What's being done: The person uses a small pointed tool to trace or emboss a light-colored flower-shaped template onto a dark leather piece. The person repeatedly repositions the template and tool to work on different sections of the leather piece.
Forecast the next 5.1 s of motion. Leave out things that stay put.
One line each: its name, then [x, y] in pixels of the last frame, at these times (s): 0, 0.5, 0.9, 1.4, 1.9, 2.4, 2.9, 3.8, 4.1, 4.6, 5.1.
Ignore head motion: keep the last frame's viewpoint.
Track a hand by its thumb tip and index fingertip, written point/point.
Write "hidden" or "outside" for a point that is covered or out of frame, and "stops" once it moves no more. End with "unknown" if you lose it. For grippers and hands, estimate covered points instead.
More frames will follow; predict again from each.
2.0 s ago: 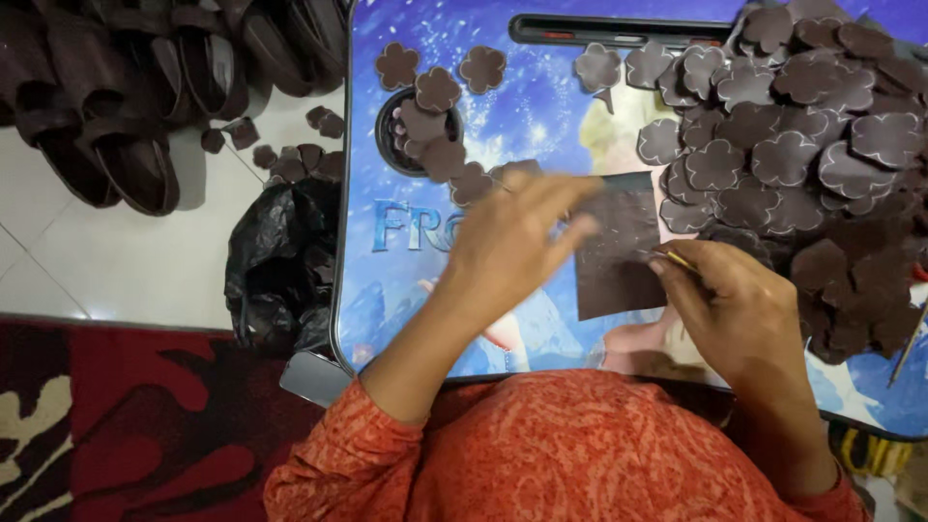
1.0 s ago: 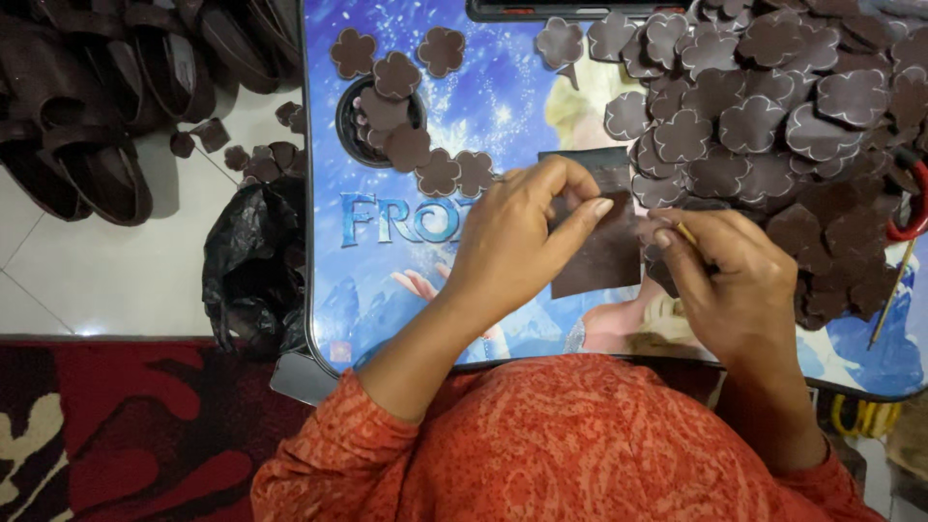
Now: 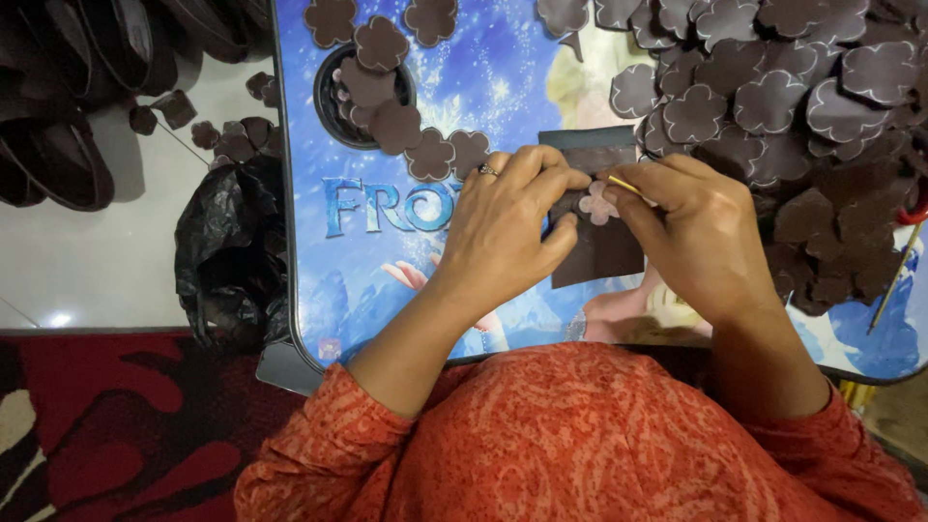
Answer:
thin gold tracing pen: [626, 186] [619, 190] [649, 218] [637, 226] [640, 221] [638, 218] [635, 221] [663, 237] [657, 234] [657, 240] [662, 222]
dark brown leather flower piece: [583, 204] [581, 208] [583, 209] [582, 208] [583, 208] [583, 205] [594, 203] [596, 201] [600, 201] stops
left hand: [567, 221]/[580, 185] [578, 217]/[581, 182] [579, 220]/[580, 187] [579, 220]/[580, 186] [573, 211]/[578, 185] [572, 205]/[576, 182] [571, 218]/[594, 199] [584, 263]/[598, 209] [592, 262]/[589, 238] [594, 263]/[589, 252] [602, 265]/[600, 216]
right hand: [615, 196]/[617, 173] [607, 197]/[608, 172] [623, 226]/[632, 195] [621, 224]/[627, 201] [622, 216]/[625, 198] [616, 213]/[624, 195] [613, 214]/[623, 197] [634, 221]/[623, 221] [620, 217]/[618, 217] [623, 220]/[621, 217] [633, 206]/[632, 214]

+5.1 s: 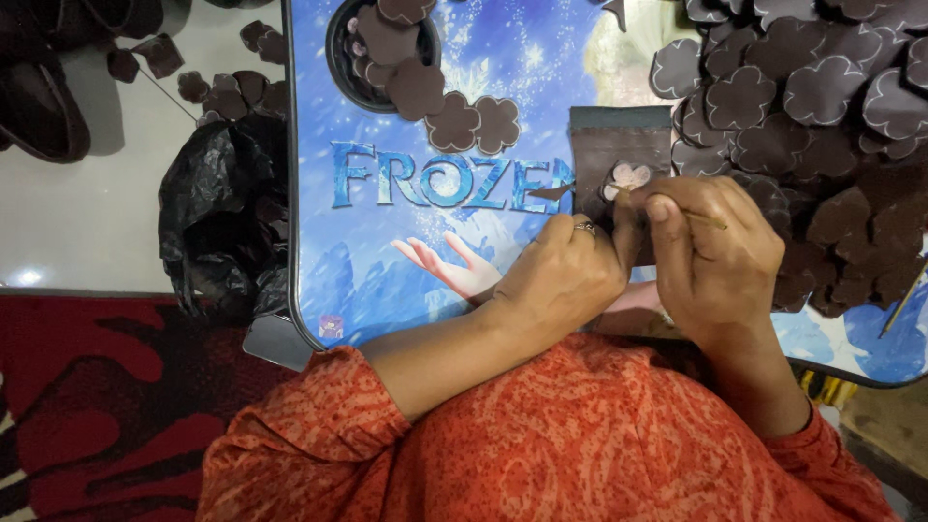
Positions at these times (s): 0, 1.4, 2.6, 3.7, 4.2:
thin gold tracing pen: [682, 210] [709, 194] [718, 210] [730, 215] [704, 227]
left hand: [609, 252]/[613, 201] [615, 240]/[621, 190] [601, 227]/[632, 173] [608, 202]/[631, 177] [603, 198]/[630, 176]
right hand: [653, 192]/[650, 201] [687, 165]/[673, 178] [695, 187]/[685, 199] [708, 191]/[686, 206] [674, 206]/[664, 217]

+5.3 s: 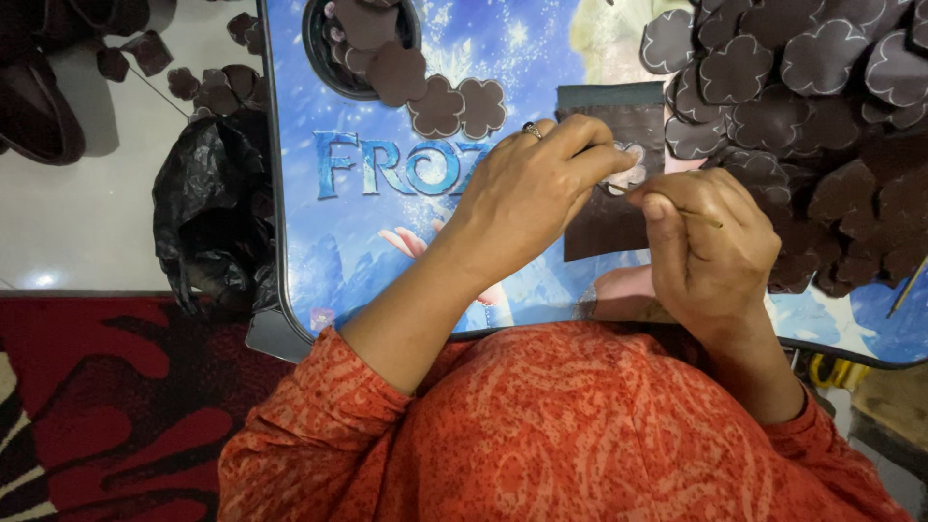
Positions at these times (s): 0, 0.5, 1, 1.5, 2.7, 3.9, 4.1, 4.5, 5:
thin gold tracing pen: [676, 209] [683, 206] [686, 208] [702, 216] [622, 174] [649, 198] [644, 195] [669, 198] [711, 190]
pale pink flower template: [625, 168] [622, 165] [624, 166] [624, 168] [585, 131] [609, 189] [607, 187] [624, 178] [653, 171]
dark brown leather flower piece: [480, 107] [480, 107] [480, 107] [480, 107] [480, 107] [480, 107] [469, 99] [525, 136] [593, 180]
left hand: [597, 176]/[626, 157] [589, 166]/[631, 119] [604, 173]/[628, 132] [598, 181]/[625, 151] [567, 137]/[567, 112] [502, 121]/[483, 68] [492, 123]/[470, 86] [608, 176]/[588, 159] [564, 217]/[575, 146]
right hand: [653, 193]/[650, 199] [664, 184]/[650, 193] [656, 185]/[647, 197] [684, 198]/[666, 211] [596, 199]/[629, 159] [634, 194]/[645, 176] [629, 191]/[644, 172] [647, 179]/[659, 172] [680, 169]/[690, 167]

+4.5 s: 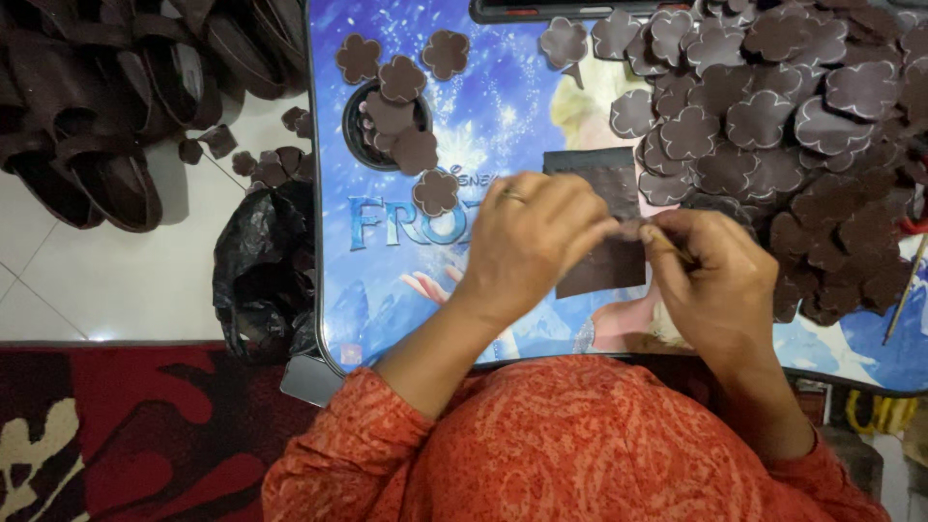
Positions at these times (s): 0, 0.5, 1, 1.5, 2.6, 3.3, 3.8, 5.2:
thin gold tracing pen: [673, 246] [711, 237] [656, 240] [648, 244] [653, 258] stops
pale pink flower template: [629, 229] [655, 222] [605, 241] stops
dark brown leather flower piece: [529, 199] [591, 233] [589, 240] stops
left hand: [612, 229]/[591, 214] [575, 266]/[580, 204] [582, 266]/[584, 220] [580, 275]/[587, 222] [584, 258]/[587, 220] [582, 257]/[587, 222] [583, 259]/[587, 221] [588, 243]/[586, 219]
right hand: [651, 229]/[661, 223] [680, 220]/[690, 218] [626, 245]/[633, 220] [627, 244]/[631, 218] [621, 260]/[633, 237] [619, 262]/[630, 239] [618, 262]/[629, 241] [615, 257]/[626, 234]

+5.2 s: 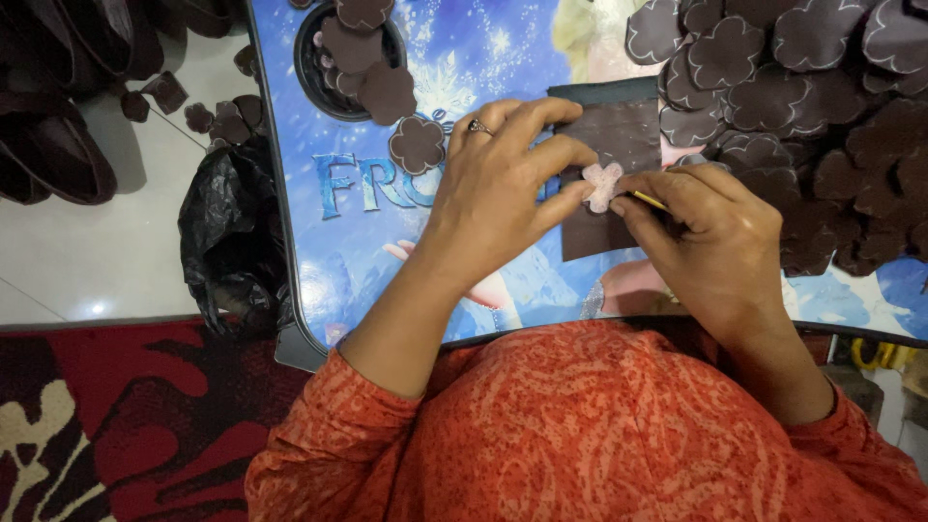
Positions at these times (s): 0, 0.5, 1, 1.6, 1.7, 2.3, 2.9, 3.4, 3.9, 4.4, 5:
thin gold tracing pen: [651, 200] [786, 186] [663, 198] [648, 202] [649, 200] [652, 201] [757, 189] [676, 187] [666, 196] [672, 183] [684, 177]
pale pink flower template: [602, 186] [608, 190] [602, 187] [600, 192] [601, 192] [601, 192] [603, 181] [607, 167] [620, 164] [624, 165] [626, 168]
dark brown leather flower piece: [592, 187] [603, 193] [594, 190] [593, 194] [594, 194] [594, 195] [595, 184] [601, 171] [613, 169] [617, 170] [619, 173]
left hand: [587, 188]/[584, 160] [584, 200]/[604, 181] [586, 192]/[583, 166] [584, 196]/[580, 168] [584, 197]/[579, 170] [587, 196]/[579, 171] [587, 213]/[600, 184] [590, 231]/[603, 191] [597, 235]/[612, 203] [608, 240]/[621, 188] [609, 235]/[619, 185]
right hand: [616, 202]/[629, 175] [756, 176]/[735, 183] [631, 210]/[648, 178] [621, 211]/[635, 182] [625, 209]/[635, 182] [627, 205]/[643, 181] [740, 170]/[702, 174] [642, 177]/[634, 183] [637, 183]/[641, 186] [634, 171]/[635, 180] [654, 165]/[652, 175]

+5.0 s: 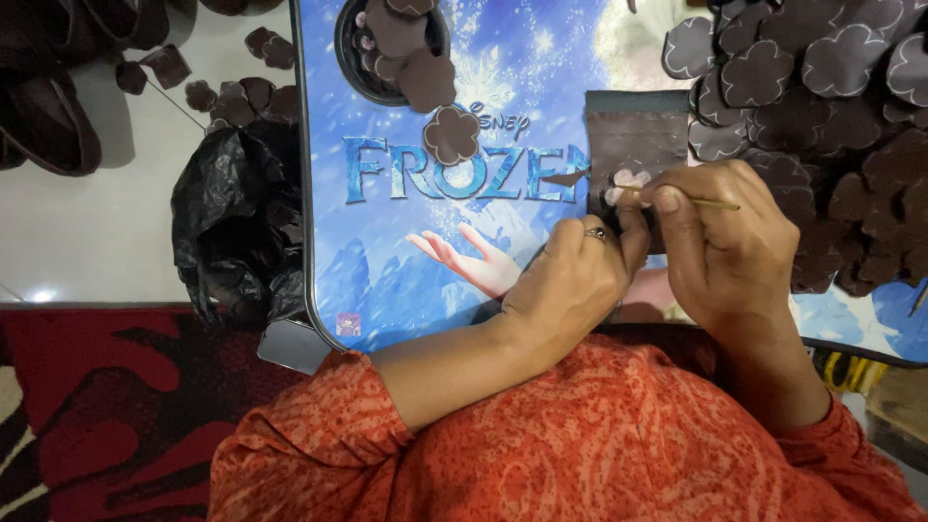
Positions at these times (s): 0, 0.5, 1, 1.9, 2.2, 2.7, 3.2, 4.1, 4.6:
thin gold tracing pen: [687, 199] [686, 201] [695, 189] [693, 187] [716, 185] [713, 186] [702, 191] [706, 213] [711, 219]
left hand: [606, 250]/[620, 202] [605, 250]/[618, 205] [605, 246]/[622, 196] [602, 245]/[620, 195] [608, 247]/[622, 192] [608, 243]/[621, 191] [603, 243]/[615, 195] [601, 238]/[625, 180] [603, 223]/[623, 182]
right hand: [660, 185]/[657, 195] [659, 183]/[651, 192] [663, 167]/[661, 183] [665, 167]/[663, 183] [687, 158]/[681, 169] [685, 168]/[679, 179] [674, 173]/[665, 182] [682, 191]/[676, 203] [682, 200]/[680, 213]

